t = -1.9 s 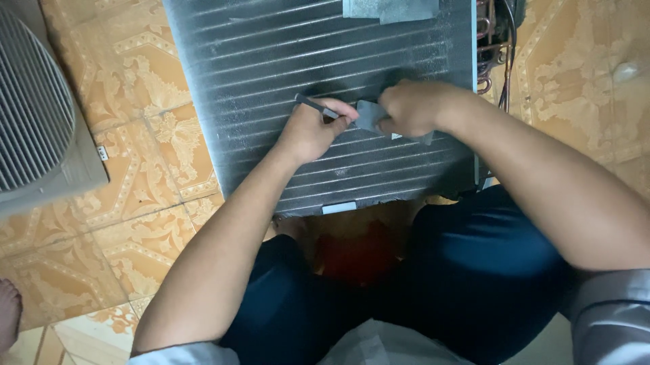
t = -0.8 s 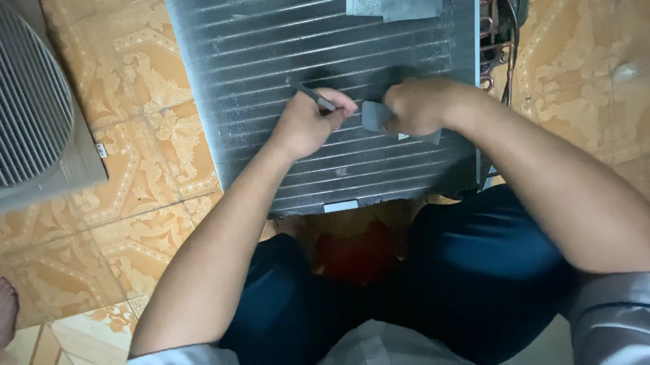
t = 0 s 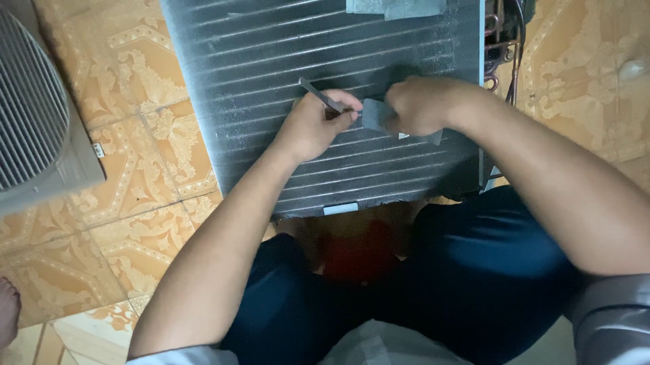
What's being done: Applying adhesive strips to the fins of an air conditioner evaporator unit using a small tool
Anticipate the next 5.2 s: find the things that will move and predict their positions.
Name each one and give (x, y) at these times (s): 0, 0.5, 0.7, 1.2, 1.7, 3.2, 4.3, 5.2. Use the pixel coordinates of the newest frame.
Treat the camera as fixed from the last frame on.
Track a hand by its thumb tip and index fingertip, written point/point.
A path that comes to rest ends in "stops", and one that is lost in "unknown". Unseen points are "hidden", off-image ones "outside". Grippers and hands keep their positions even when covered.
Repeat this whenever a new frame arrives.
thin metal tweezers: (329, 102) (330, 105) (330, 106) (324, 104) (300, 87) (304, 94) (308, 95) (312, 107)
flat gray strip with white band: (401, 123) (400, 121) (398, 121) (401, 127) (404, 115) (391, 112) stops
left hand: (351, 117)/(361, 109) (351, 119)/(360, 110) (352, 118)/(360, 108) (345, 114)/(354, 105) (321, 91)/(323, 95) (314, 103)/(318, 95) (314, 113)/(327, 96) (320, 123)/(327, 118)
right hand: (394, 120)/(409, 128) (391, 120)/(408, 125) (390, 119)/(407, 124) (394, 127)/(403, 132) (409, 117)/(415, 117) (380, 113)/(386, 109) stops

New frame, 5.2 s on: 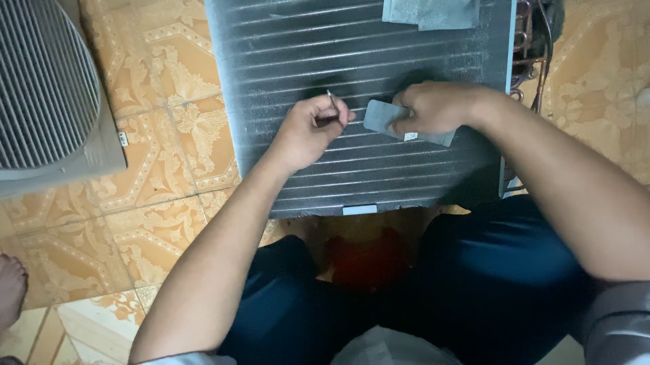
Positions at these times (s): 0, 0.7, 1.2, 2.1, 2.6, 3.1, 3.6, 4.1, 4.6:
thin metal tweezers: (335, 109) (338, 105) (327, 100) (331, 96) (319, 89) (321, 94) (322, 97) stops
flat gray strip with white band: (409, 124) (409, 124) (409, 125) (403, 130) (403, 129) (392, 128) (380, 131) stops
left hand: (341, 126)/(349, 122) (344, 122)/(349, 120) (332, 119)/(339, 115) (338, 114)/(345, 111) (329, 106)/(335, 100) (331, 113)/(337, 106) (332, 118)/(336, 110) stops
right hand: (396, 122)/(405, 120) (394, 124)/(406, 122) (397, 126)/(408, 125) (387, 131)/(402, 130) (387, 128)/(403, 130) (378, 129)/(386, 123) (370, 131)/(375, 122) stops

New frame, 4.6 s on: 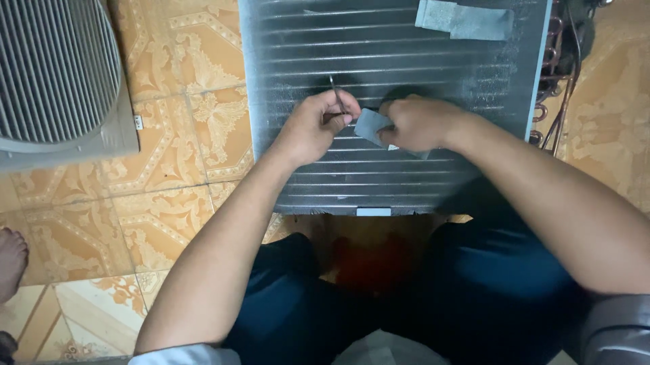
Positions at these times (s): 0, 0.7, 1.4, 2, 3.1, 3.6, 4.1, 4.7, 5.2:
thin metal tweezers: (339, 100) (345, 105) (325, 83) (268, 61) (302, 77) (348, 63) (449, 77) (448, 88) (450, 90)
flat gray strip with white band: (393, 134) (395, 134) (395, 128) (409, 98) (427, 97) (492, 67) (523, 90) (526, 88) (527, 97)
left hand: (346, 120)/(359, 114) (350, 124)/(358, 119) (339, 102)/(345, 91) (285, 69)/(291, 49) (317, 92)/(326, 69) (364, 81)/(375, 56) (455, 92)/(469, 72) (460, 103)/(474, 96) (454, 101)/(475, 99)
right hand: (382, 130)/(389, 121) (385, 127)/(391, 127) (388, 130)/(396, 128) (410, 105)/(401, 79) (420, 97)/(420, 85) (496, 89)/(503, 49) (540, 98)/(549, 84) (540, 98)/(542, 69) (535, 112)/(542, 82)

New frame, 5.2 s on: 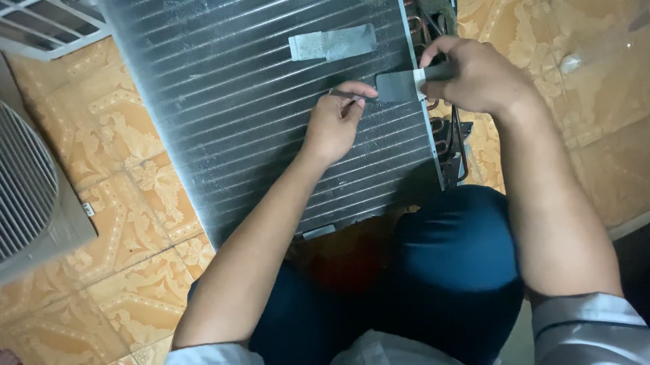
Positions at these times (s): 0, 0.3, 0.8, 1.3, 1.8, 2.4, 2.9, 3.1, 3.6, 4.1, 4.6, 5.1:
thin metal tweezers: (350, 96) (351, 94) (350, 94) (329, 91) (252, 72) (227, 152) (261, 126) (268, 129) (272, 129) (283, 137) (288, 135) (294, 138)
flat gray strip with white band: (419, 82) (419, 80) (420, 82) (426, 84) (423, 73) (390, 68) (402, 75) (401, 82) (391, 88) (342, 115) (341, 119) (339, 120)
left hand: (358, 105)/(374, 98) (356, 103)/(373, 96) (357, 104)/(372, 97) (342, 103)/(344, 93) (268, 95)/(266, 74) (267, 179)/(256, 150) (279, 137)/(283, 123) (284, 139)/(288, 126) (284, 134)/(285, 130) (289, 152)/(293, 141) (301, 149)/(300, 144) (305, 153)/(304, 147)
right hand: (431, 93)/(428, 66) (431, 91)/(427, 65) (432, 92)/(427, 67) (437, 93)/(433, 68) (435, 76)/(447, 51) (395, 72)/(392, 60) (409, 82)/(402, 62) (410, 90)/(404, 74) (387, 103)/(387, 96) (339, 136)/(339, 133) stops

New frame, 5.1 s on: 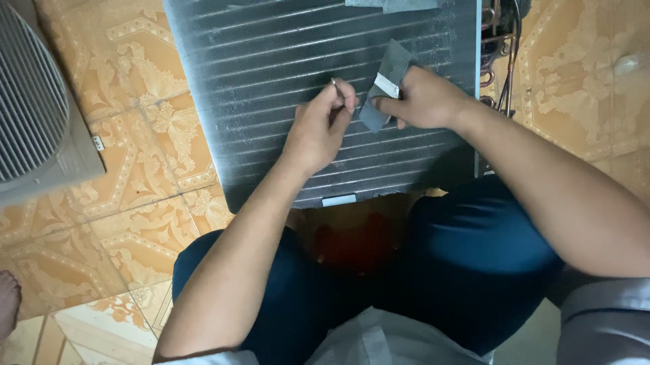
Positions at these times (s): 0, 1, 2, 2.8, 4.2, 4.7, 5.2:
thin metal tweezers: (340, 95) (347, 102) (333, 102) (285, 72) (229, 105) stops
flat gray strip with white band: (387, 85) (386, 86) (381, 85) (400, 67) (270, 102) (265, 114) (264, 117)
left hand: (348, 115)/(351, 107) (352, 115)/(358, 110) (346, 114)/(363, 99) (309, 88)/(324, 72) (230, 119)/(245, 106) (232, 117)/(248, 103) (234, 118)/(253, 105)
right hand: (382, 107)/(382, 104) (382, 107)/(382, 103) (380, 106)/(378, 106) (390, 91)/(390, 92) (273, 121)/(264, 97) (268, 135)/(259, 108) (268, 137)/(260, 112)

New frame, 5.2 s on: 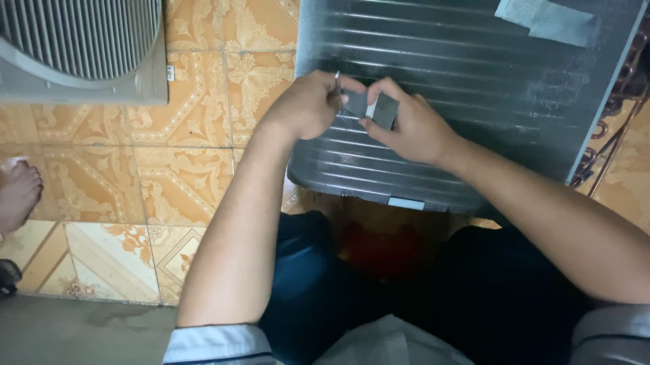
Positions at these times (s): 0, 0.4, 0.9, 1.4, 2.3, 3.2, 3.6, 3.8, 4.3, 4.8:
left hand: (341, 100)/(361, 92) (340, 99)/(362, 93) (338, 99)/(359, 90) (339, 97)/(358, 86) (343, 86)/(349, 94) (349, 86)/(352, 90) (350, 85)/(351, 93) (350, 82)/(346, 90) (351, 93)/(349, 104) (343, 107)/(349, 103)

